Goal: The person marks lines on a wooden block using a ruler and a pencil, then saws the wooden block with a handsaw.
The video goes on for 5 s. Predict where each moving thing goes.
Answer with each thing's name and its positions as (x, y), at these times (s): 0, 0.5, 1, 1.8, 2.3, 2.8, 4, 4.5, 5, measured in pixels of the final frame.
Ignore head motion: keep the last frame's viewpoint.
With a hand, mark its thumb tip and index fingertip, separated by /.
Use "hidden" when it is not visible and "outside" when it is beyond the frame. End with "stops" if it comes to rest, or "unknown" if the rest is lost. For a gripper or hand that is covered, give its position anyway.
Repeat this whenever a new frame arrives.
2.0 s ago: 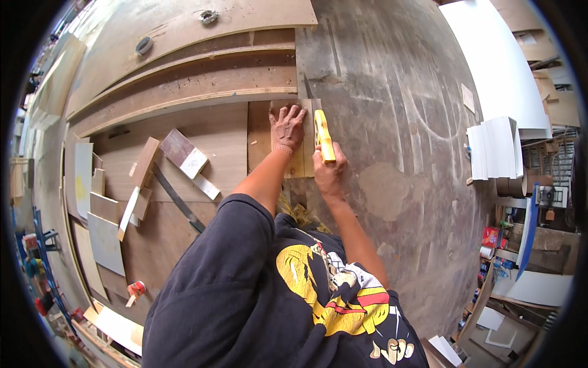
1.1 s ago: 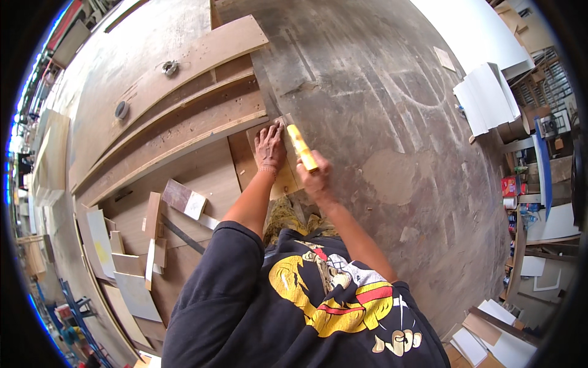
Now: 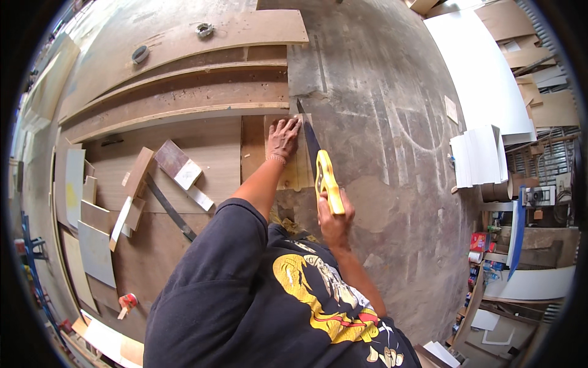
yellow-handled handsaw: (322, 162) (320, 150) (309, 137) (314, 156) (319, 160) (312, 138) (320, 149) (312, 145) (326, 170)
left hand: (292, 136)/(300, 120) (292, 139)/(300, 123) (293, 146)/(289, 132) (292, 148)/(292, 134) (291, 148)/(292, 132) (289, 143)/(290, 131) (290, 141)/(290, 127) (293, 139)/(297, 123) (293, 137)/(298, 123)
right hand: (320, 200)/(321, 197) (323, 179)/(324, 178) (308, 165)/(310, 162) (314, 189)/(316, 185) (323, 193)/(325, 192) (312, 165)/(312, 164) (319, 177)/(321, 176) (307, 176)/(313, 172) (328, 211)/(330, 208)

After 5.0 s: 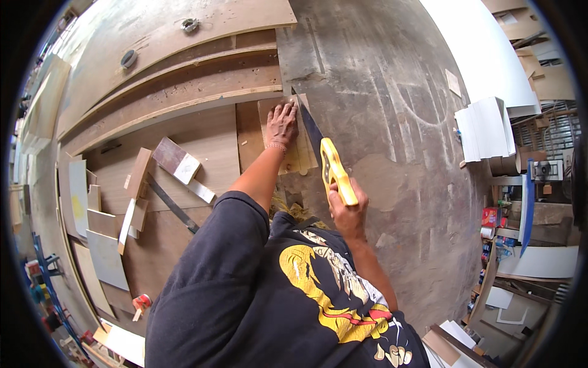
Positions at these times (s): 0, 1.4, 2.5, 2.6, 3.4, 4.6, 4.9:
yellow-handled handsaw: (326, 150) (303, 127) (302, 124) (301, 124) (307, 133) (303, 121) (304, 120)
flat rectangular wooden block: (289, 135) (275, 139) (278, 136) (277, 137) (283, 135) (280, 136) (284, 134)
left hand: (291, 120)/(295, 105) (287, 151)/(280, 132) (287, 146)/(284, 131) (286, 147)/(282, 131) (291, 150)/(293, 128) stops
right hand: (331, 193)/(333, 189) (302, 155)/(306, 153) (306, 148)/(307, 146) (305, 148)/(306, 146) (308, 166)/(310, 163) (307, 145)/(307, 143) (305, 147)/(306, 144)

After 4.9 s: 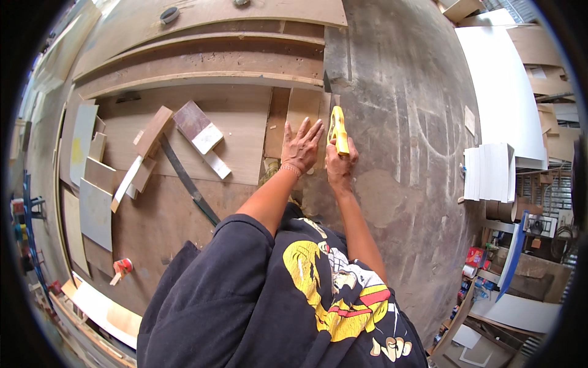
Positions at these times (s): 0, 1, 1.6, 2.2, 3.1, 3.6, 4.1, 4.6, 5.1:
yellow-handled handsaw: (336, 119) (343, 162) (342, 132) (330, 125) (334, 156) (336, 149) (330, 127) (337, 167) (334, 136)
flat rectangular wooden block: (311, 128) (309, 128) (309, 131) (300, 128) (302, 126) (303, 126) (298, 121) stops
left hand: (315, 144)/(322, 126) (311, 130)/(317, 110) (314, 134)/(318, 115) (309, 140)/(306, 120) unknown
right hand: (331, 145)/(332, 143) (335, 202)/(337, 200) (338, 160)/(339, 159) (325, 150)/(326, 148) (331, 189)/(332, 188) (326, 181)/(332, 180) (321, 149)/(327, 150) (326, 203)/(331, 200) (325, 163)/(328, 163)

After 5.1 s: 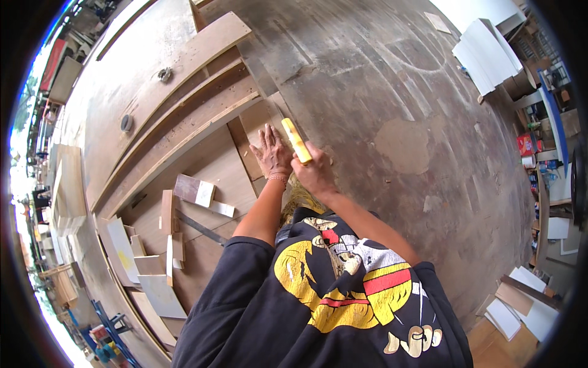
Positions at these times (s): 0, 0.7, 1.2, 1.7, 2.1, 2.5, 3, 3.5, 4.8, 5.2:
yellow-handled handsaw: (290, 130) (288, 131) (306, 153) (303, 139) (293, 131) (315, 160) (297, 136) (300, 134) (294, 125) (298, 129)
flat rectangular wooden block: (270, 132) (272, 137) (278, 138) (286, 136) stops
left hand: (285, 146)/(272, 128) (275, 132)/(270, 118) (276, 131)/(272, 116) (278, 132)/(273, 116) (274, 122)/(273, 112) (274, 124)/(273, 110) (273, 124)/(273, 111) (275, 123)/(274, 110) (276, 122)/(273, 110) (281, 125)/(276, 114)
right hand: (299, 156)/(301, 155) (297, 159)/(302, 156) (323, 186)/(323, 182) (312, 166)/(313, 162) (307, 161)/(309, 157) (330, 202)/(331, 199) (310, 163)/(310, 161) (312, 160)/(314, 157) (305, 146)/(306, 143) (306, 154)/(308, 151)

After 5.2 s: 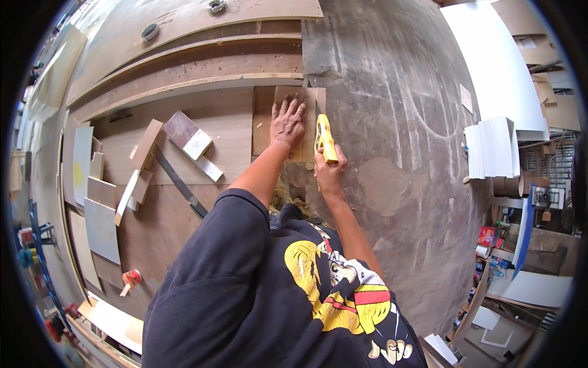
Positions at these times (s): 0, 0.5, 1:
yellow-handled handsaw: (322, 128) (327, 125) (331, 171)
right hand: (317, 155)/(320, 153) (325, 149)/(328, 151) (329, 216)/(331, 213)

